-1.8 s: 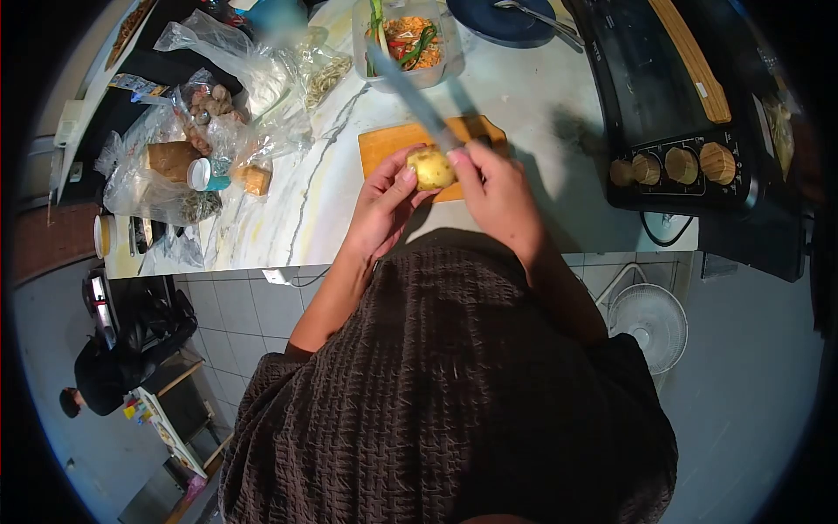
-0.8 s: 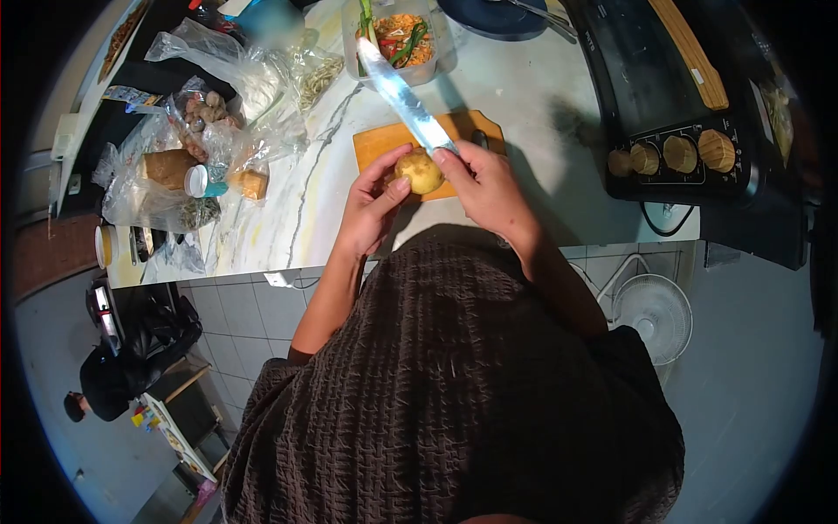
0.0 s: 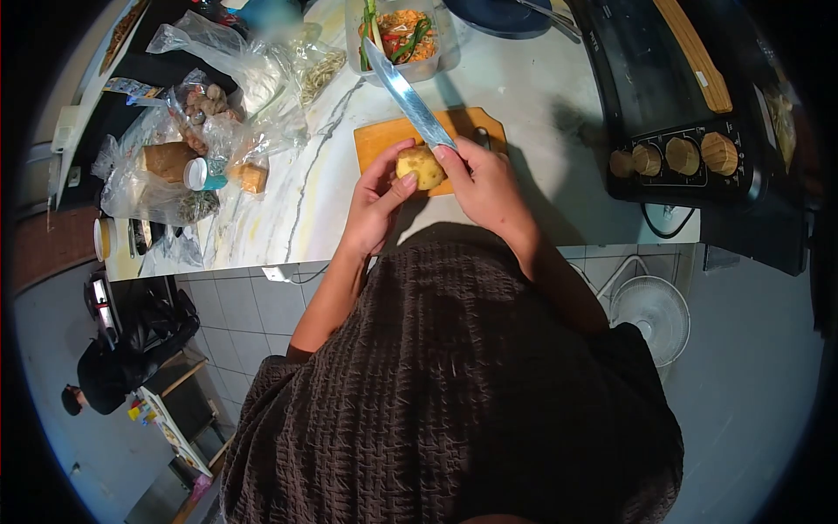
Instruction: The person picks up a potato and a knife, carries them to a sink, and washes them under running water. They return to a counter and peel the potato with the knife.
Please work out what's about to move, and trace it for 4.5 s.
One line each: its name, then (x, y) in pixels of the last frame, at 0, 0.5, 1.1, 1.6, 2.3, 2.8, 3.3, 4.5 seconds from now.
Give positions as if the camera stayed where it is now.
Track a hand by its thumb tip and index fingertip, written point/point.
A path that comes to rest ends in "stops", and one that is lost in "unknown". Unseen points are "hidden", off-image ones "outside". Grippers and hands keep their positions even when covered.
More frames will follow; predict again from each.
yellow potato: (420, 168) (422, 167) (420, 167) (419, 166) (411, 159) (409, 157) (414, 152) (408, 165)
large kitchen knife: (423, 121) (428, 115) (427, 116) (424, 114) (414, 114) (415, 107) (426, 106) (401, 121)
left hand: (416, 174)/(412, 140) (417, 174)/(413, 138) (414, 173)/(409, 142) (416, 172)/(411, 140) (410, 165)/(404, 138) (402, 163)/(399, 134) stops
right hand: (443, 148)/(451, 160) (441, 146)/(449, 157) (440, 145)/(442, 156) (438, 143)/(441, 152) (435, 140)/(439, 150) (434, 137)/(432, 150) (440, 135)/(435, 149) (424, 149)/(430, 157)

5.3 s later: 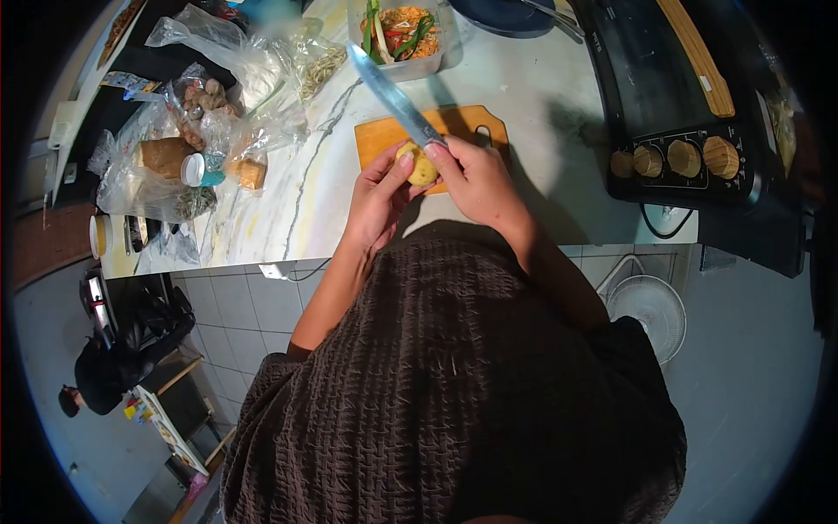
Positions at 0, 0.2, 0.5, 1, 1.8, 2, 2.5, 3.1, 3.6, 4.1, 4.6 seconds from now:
yellow potato: (418, 164) (418, 161) (411, 157) (406, 149) (398, 150) (398, 150) (399, 151) (380, 157) (376, 166) (372, 148) (385, 149)
large kitchen knife: (411, 119) (420, 111) (411, 109) (412, 101) (399, 104) (399, 101) (393, 105) (390, 103) (378, 114) (374, 106) (383, 97)
left hand: (406, 152)/(420, 140) (403, 151)/(418, 139) (401, 148)/(410, 131) (387, 143)/(406, 132) (378, 150)/(395, 129) (377, 148)/(395, 125) (382, 149)/(397, 127) (359, 157)/(374, 136) (353, 161)/(368, 148) (360, 148)/(365, 127) (370, 146)/(373, 128)
right hand: (435, 142)/(440, 151) (434, 139)/(436, 146) (432, 134)/(432, 142) (424, 131)/(423, 142) (418, 131)/(419, 138) (419, 129)/(420, 139) (412, 127)/(416, 133) (396, 130)/(399, 140) (390, 138)/(397, 153) (394, 133)/(405, 149) (402, 125)/(409, 131)

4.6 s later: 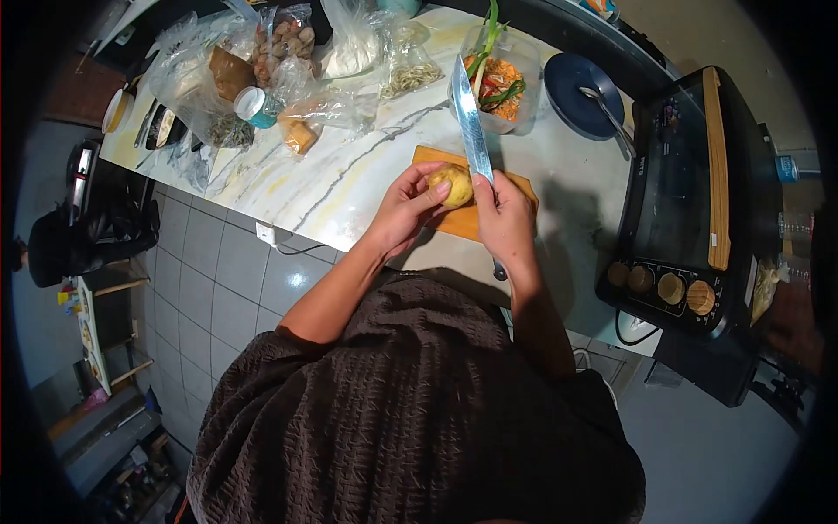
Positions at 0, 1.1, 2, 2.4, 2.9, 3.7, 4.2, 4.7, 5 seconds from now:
large kitchen knife: (474, 144) (480, 145) (489, 150) (481, 152) (495, 150) (470, 151) (473, 147) (485, 143) (496, 145)
left hand: (442, 178)/(447, 162) (446, 187)/(441, 156) (451, 201)/(449, 163) (450, 200)/(447, 163) (447, 178)/(460, 159) (449, 172)/(451, 153) (452, 173)/(448, 152) (451, 170)/(447, 145) (459, 178)/(459, 152)

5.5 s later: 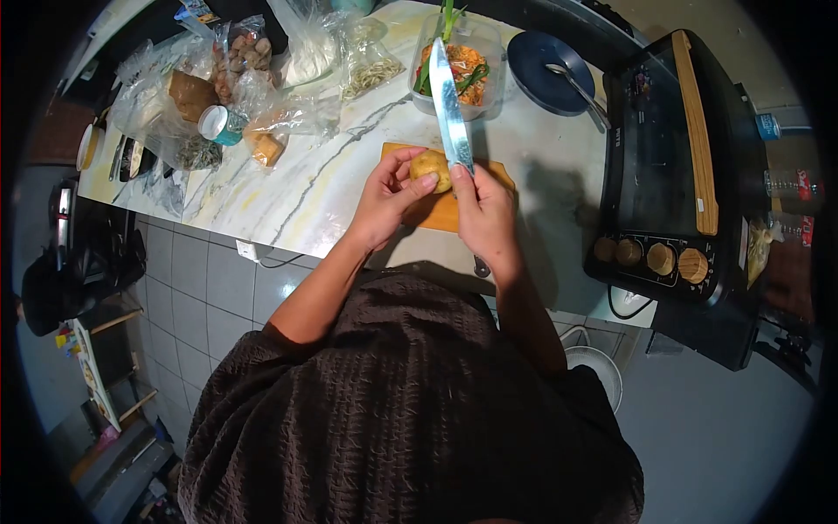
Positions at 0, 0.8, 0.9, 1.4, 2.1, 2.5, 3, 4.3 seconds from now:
yellow potato: (429, 172) (430, 171) (434, 173) (429, 179) (436, 185) (438, 179) (442, 179) (445, 162)
large kitchen knife: (454, 136) (464, 137) (471, 138) (445, 144) (461, 136) (474, 138) (464, 143) (477, 137)
left hand: (431, 177)/(427, 150) (425, 175)/(424, 149) (426, 175)/(426, 150) (422, 171)/(431, 161) (427, 181)/(435, 165) (416, 170)/(437, 155) (426, 163)/(445, 163) (432, 162)/(444, 135)
right hand: (462, 162)/(458, 173) (466, 160)/(454, 176) (470, 160)/(455, 177) (455, 171)/(452, 181) (465, 161)/(459, 171) (470, 163)/(460, 174) (473, 177)/(472, 189) (481, 165)/(475, 175)

